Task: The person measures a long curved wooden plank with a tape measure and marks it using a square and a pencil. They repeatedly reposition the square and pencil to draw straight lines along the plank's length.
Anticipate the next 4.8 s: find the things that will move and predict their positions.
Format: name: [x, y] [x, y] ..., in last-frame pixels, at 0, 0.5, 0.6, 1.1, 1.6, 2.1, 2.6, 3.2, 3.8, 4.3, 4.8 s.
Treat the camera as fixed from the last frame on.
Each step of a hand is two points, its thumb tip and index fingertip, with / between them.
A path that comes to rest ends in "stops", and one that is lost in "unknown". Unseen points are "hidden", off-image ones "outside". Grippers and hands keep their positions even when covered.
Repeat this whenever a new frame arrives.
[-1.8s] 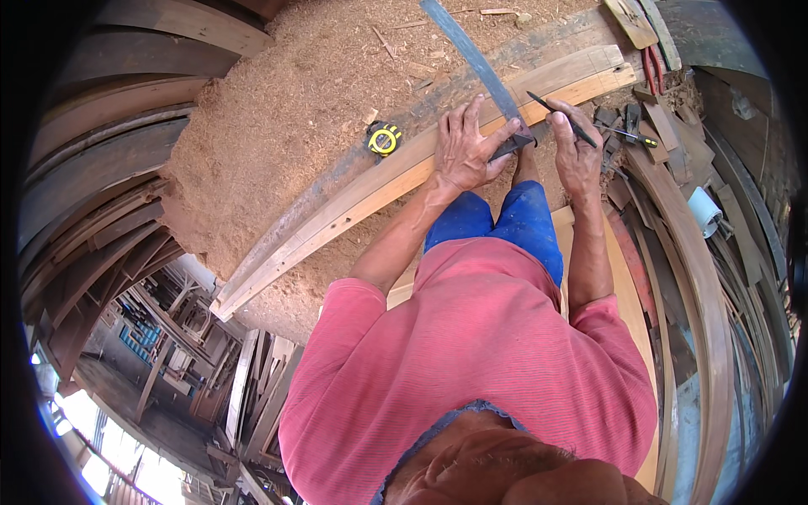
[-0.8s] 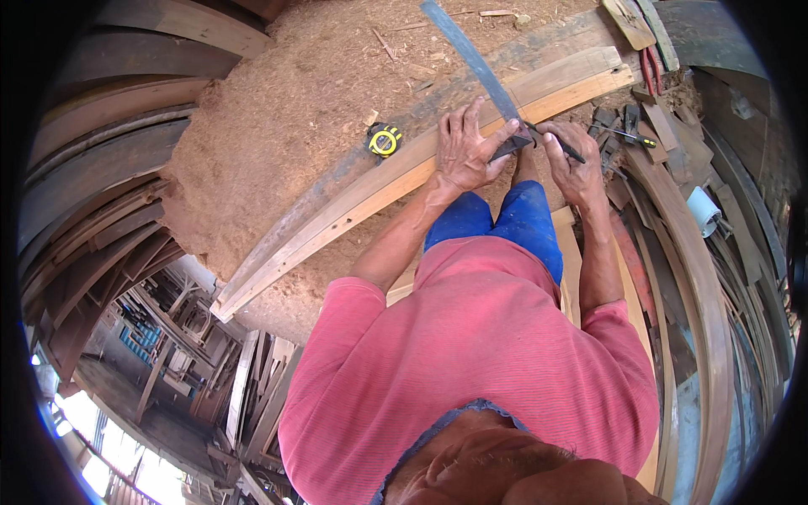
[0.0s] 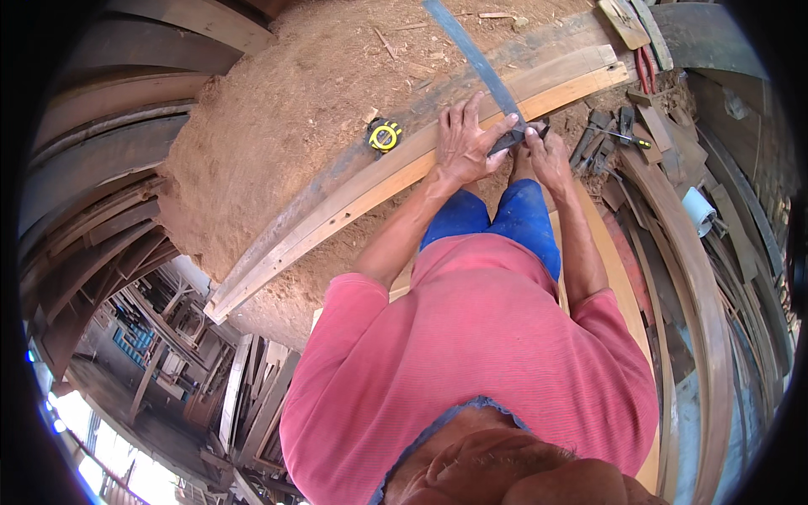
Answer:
metal try square with black handle: [487, 72] [383, 71] [350, 92] [310, 129] stops
black pencil: [543, 133] [439, 81] [396, 93] hidden hidden hidden hidden hidden hidden hidden hidden
yellow and black tape measure: [384, 135] [384, 135] [384, 135] [382, 135] [389, 106] [530, 178] [532, 145] [636, 77] [636, 65] stops
left hand: [499, 153]/[518, 120] [394, 145]/[386, 130] [352, 142]/[343, 132] [355, 150]/[335, 136] [364, 143]/[358, 129] [527, 169]/[516, 160] [377, 188]/[373, 185] [464, 125]/[460, 120] [474, 115]/[470, 112] stops
right hand: [529, 132]/[523, 134] [427, 90]/[426, 86] [405, 107]/[398, 86] [399, 136]/[389, 109] [398, 120]/[403, 80] [531, 198]/[521, 150] [536, 124]/[543, 102] [620, 66]/[627, 52] [622, 60]/[628, 44] stops

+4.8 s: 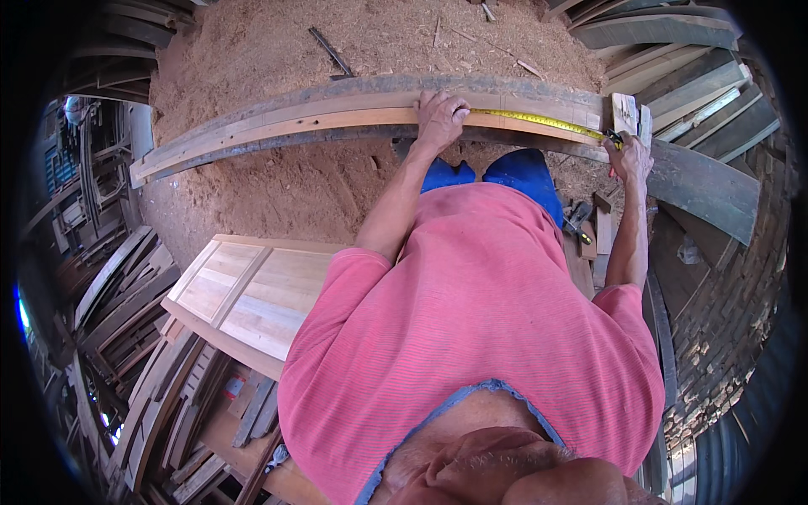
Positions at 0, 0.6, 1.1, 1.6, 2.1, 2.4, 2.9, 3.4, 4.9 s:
yellow and black tape measure: [615, 140] [614, 141] [612, 142] [610, 141] [612, 141] [582, 136] [459, 111] [441, 111] [432, 109]
left hand: [466, 113]/[464, 110] [465, 112]/[464, 110] [460, 113]/[458, 111] [458, 114]/[456, 111] [466, 115]/[464, 114] [386, 120]/[385, 118] [277, 131]/[276, 127] stops
right hand: [606, 141]/[619, 137] [605, 143]/[618, 139] [603, 143]/[616, 136] [602, 143]/[614, 135] [602, 140]/[619, 134] [580, 137]/[595, 131] [464, 115]/[488, 107] [453, 116]/[478, 108] [448, 117]/[473, 108]

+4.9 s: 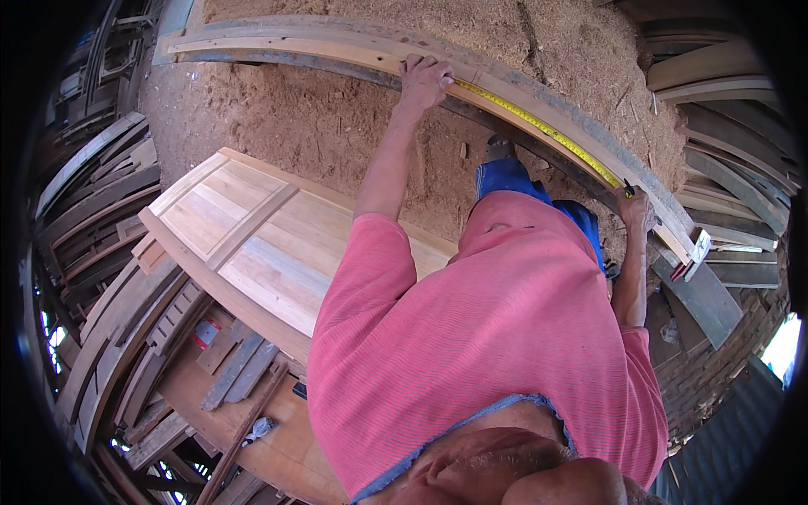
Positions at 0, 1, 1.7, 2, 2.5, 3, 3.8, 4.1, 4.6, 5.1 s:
yellow and black tape measure: [630, 191] [651, 234] [644, 229] [648, 229] [661, 238] stops
left hand: [448, 81]/[448, 77] [394, 70]/[393, 65] [383, 67]/[381, 63] [388, 73]/[387, 67] [433, 83]/[434, 78] [451, 84]/[452, 82] [450, 84]/[452, 82] [450, 83]/[452, 82] [450, 84]/[452, 82] [432, 88]/[442, 74]
right hand: [616, 188]/[630, 190] [658, 233]/[667, 234] [658, 229]/[668, 230] [658, 230]/[666, 230] [654, 229]/[662, 231] [657, 240]/[666, 240] [655, 239]/[663, 237] [655, 238]/[663, 237] [655, 237]/[663, 237] [649, 234]/[663, 235]

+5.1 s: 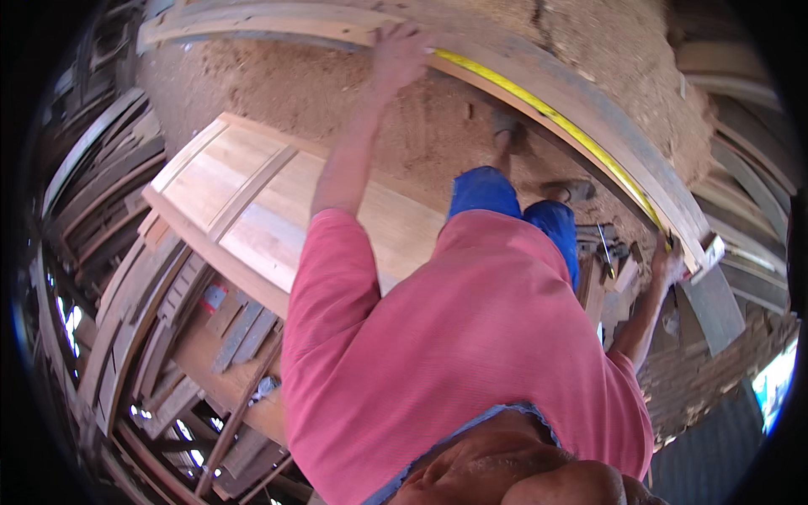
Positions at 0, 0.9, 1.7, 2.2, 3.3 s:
yellow and black tape measure: [669, 241] [665, 229] [664, 231] [641, 169] [561, 24]
left hand: [417, 55]/[428, 39] [367, 33]/[366, 29] [372, 35]/[370, 30] [577, 130]/[581, 118] [483, 89]/[493, 64]
right hand: [658, 231]/[674, 233] [672, 233]/[682, 235] [670, 234]/[679, 235] [637, 170]/[653, 164] [539, 54]/[560, 65]

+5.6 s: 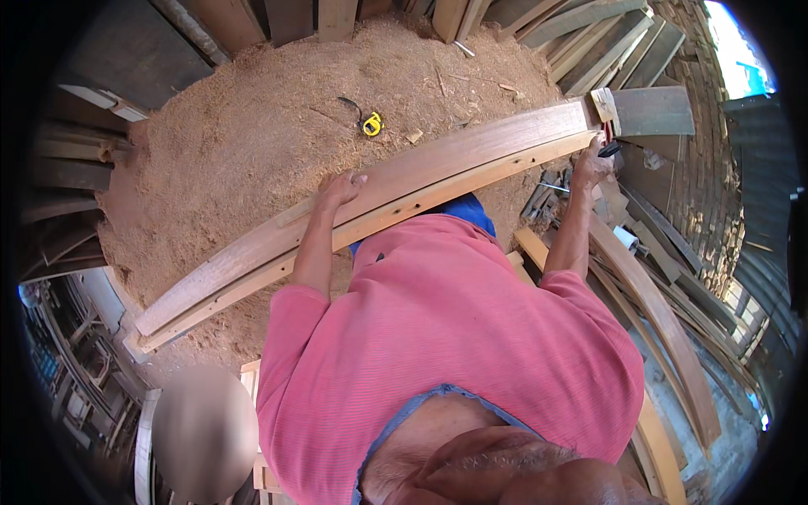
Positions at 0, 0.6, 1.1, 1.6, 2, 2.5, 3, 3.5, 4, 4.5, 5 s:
metal try square with black handle: [609, 150] [548, 152] [552, 176] [546, 174] [541, 172] [535, 169] [612, 194] [565, 134] [549, 106] [553, 99] [557, 99]
black pencil: hidden hidden hidden hidden hidden [514, 189] [529, 173] [543, 158] [557, 143] [562, 140] [566, 140]
long pale yellow plank with knots: [372, 222] [362, 216] [364, 225] [353, 233] [353, 221] [377, 148] stops
long pinkish-brown plank: [372, 192] [347, 191] [347, 191] [347, 191] [347, 191] hidden hidden hidden hidden hidden hidden
left hand: [364, 177]/[350, 170] [246, 248]/[229, 272] [267, 265]/[272, 265] [285, 270]/[280, 268] [278, 263]/[278, 254] [303, 262]/[304, 275] [418, 149]/[405, 125] [509, 159]/[515, 124] [542, 157]/[554, 119] [546, 142]/[564, 121] [548, 142]/[567, 122]
right hand: [594, 133]/[595, 142] [527, 141]/[535, 153] [530, 160]/[534, 167] [552, 162]/[549, 164] [545, 167]/[553, 159] [525, 158]/[517, 164] [599, 198]/[593, 195] [564, 162]/[558, 163] [554, 140]/[547, 139] [554, 133]/[551, 131] [559, 132]/[556, 131]

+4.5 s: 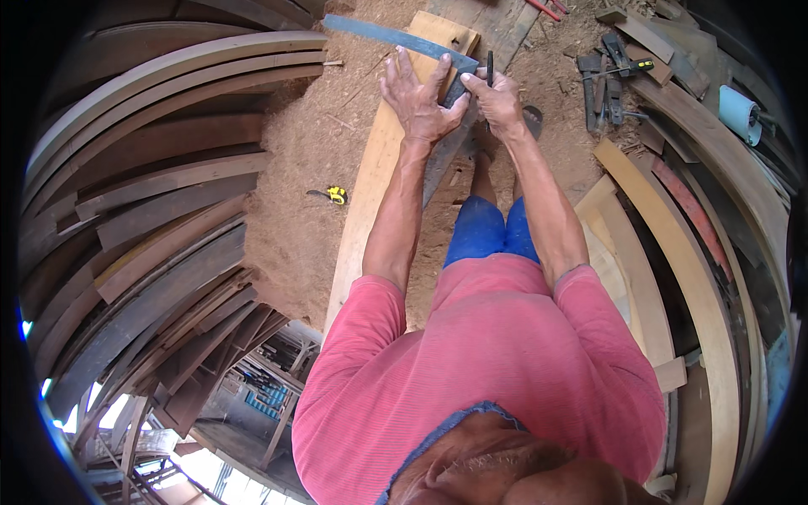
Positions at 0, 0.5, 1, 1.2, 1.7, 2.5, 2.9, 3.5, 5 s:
metal try square with black handle: [413, 43] [412, 41] [518, 42] [504, 62] [392, 136] [385, 118] stops
black pencil: [490, 69] [489, 69] [550, 77] [544, 102] [452, 157] [448, 142] [449, 142] [450, 141] [461, 132]
long pale yellow plank with knots: [376, 173] [376, 173] [378, 168] [371, 168] [356, 220] stops
left hand: [465, 99]/[450, 56] [465, 98]/[451, 55] [432, 84]/[399, 55] [408, 112]/[380, 87] [435, 183]/[392, 140] [433, 166]/[421, 134] stops
right hand: [463, 77]/[464, 74] [463, 75]/[462, 73] [523, 77]/[520, 74] [520, 102]/[518, 99] [438, 164]/[438, 158] [429, 150]/[429, 146] [429, 149]/[430, 145] [430, 148]/[432, 144] [446, 134]/[454, 126]

